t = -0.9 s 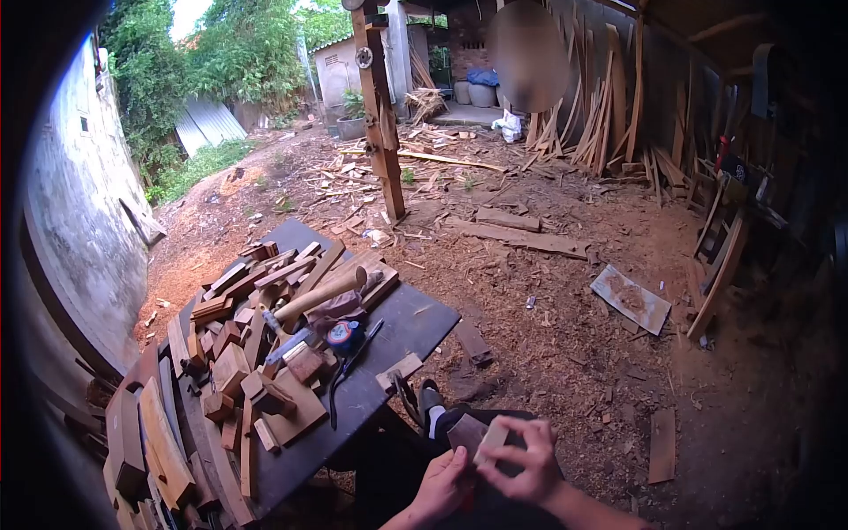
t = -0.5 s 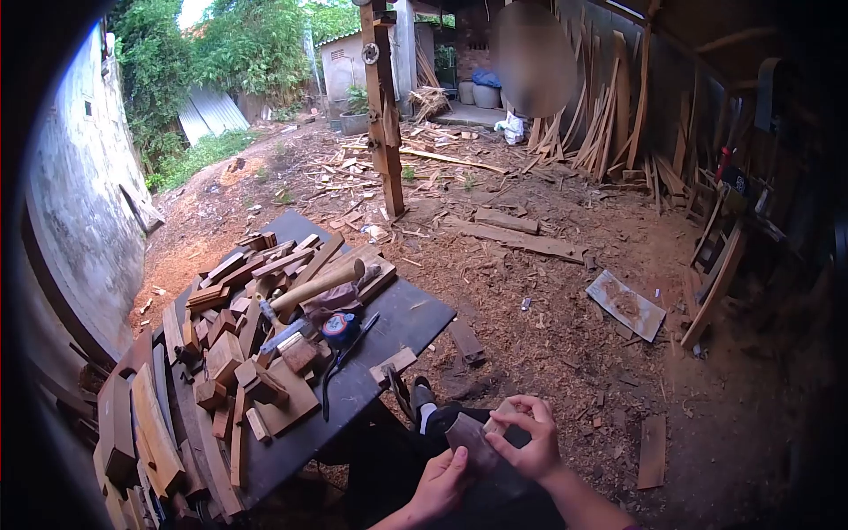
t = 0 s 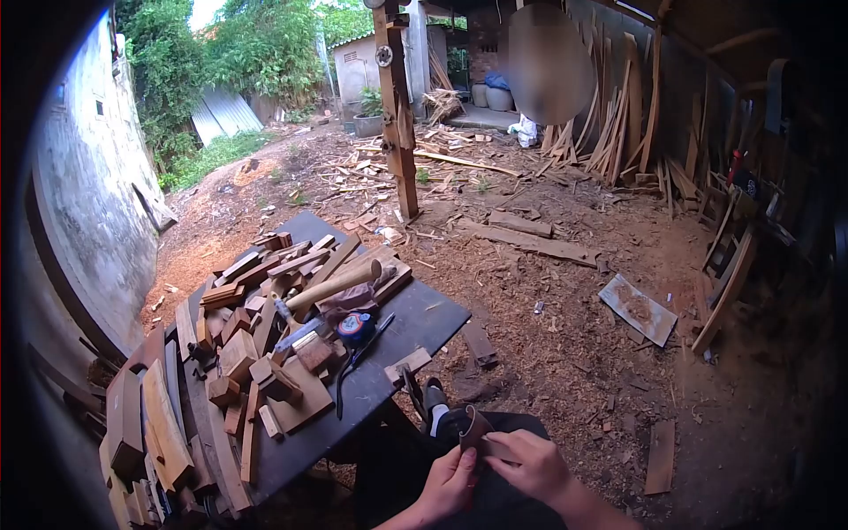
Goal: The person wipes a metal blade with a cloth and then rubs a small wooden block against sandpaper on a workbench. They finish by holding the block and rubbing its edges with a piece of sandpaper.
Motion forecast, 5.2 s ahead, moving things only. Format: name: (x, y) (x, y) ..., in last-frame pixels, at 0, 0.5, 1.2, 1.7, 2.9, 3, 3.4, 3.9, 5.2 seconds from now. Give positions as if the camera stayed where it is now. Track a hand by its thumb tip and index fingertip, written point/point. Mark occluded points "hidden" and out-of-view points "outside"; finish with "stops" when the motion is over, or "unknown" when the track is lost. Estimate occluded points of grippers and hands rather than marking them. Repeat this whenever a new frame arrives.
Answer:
brown piece of sandpaper: (473, 429) (470, 428) (472, 425) (475, 418) (470, 453) (464, 442) (378, 340) (388, 347) (392, 347)
small flat light wooden block: (497, 449) (491, 449) (491, 432) (496, 450) hidden hidden (498, 380) (450, 312) (299, 363)
left hand: (470, 452)/(484, 451) (470, 453)/(484, 453) (467, 449)/(485, 451) (468, 444)/(481, 451) (458, 493)/(463, 453) (451, 482)/(463, 450) (379, 366)/(380, 357) (377, 363)/(380, 351) (383, 365)/(383, 347)
right hand: (488, 461)/(495, 437) (481, 457)/(491, 436) (487, 433)/(500, 418) (477, 458)/(491, 435) (469, 499)/(483, 476) (482, 462)/(495, 438) (493, 378)/(492, 365) (446, 323)/(456, 316) (305, 368)/(302, 352)

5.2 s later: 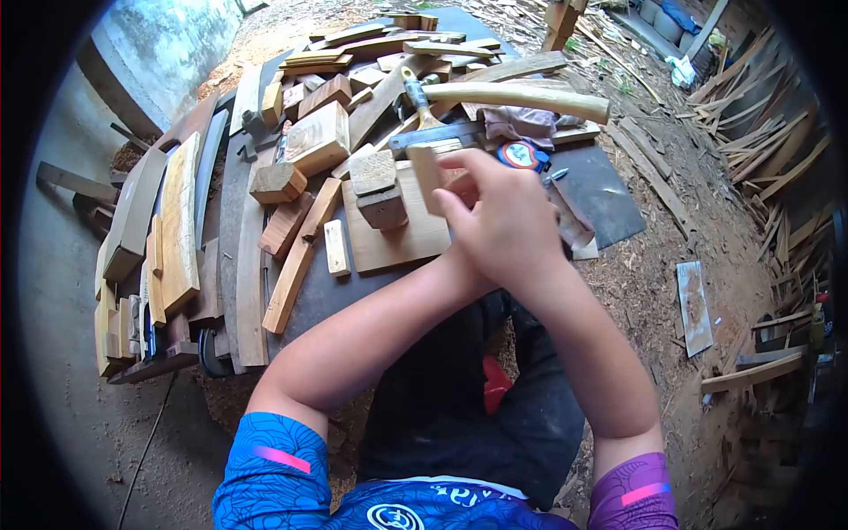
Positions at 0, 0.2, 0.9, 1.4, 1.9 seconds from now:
brown piece of sandpaper: (570, 219) (570, 218) (559, 182) (597, 245) (595, 244)
small flat light wooden block: (427, 179) (413, 193) stops
left hand: (543, 234)/(557, 212) (542, 229)/(555, 208) (544, 217)/(548, 202) (563, 268)/(587, 256) (557, 314)/(585, 272)
right hand: (446, 193)/(450, 167) (448, 212)/(444, 180) (601, 276)/(614, 252) (512, 286)/(513, 273) (530, 252)/(513, 239)

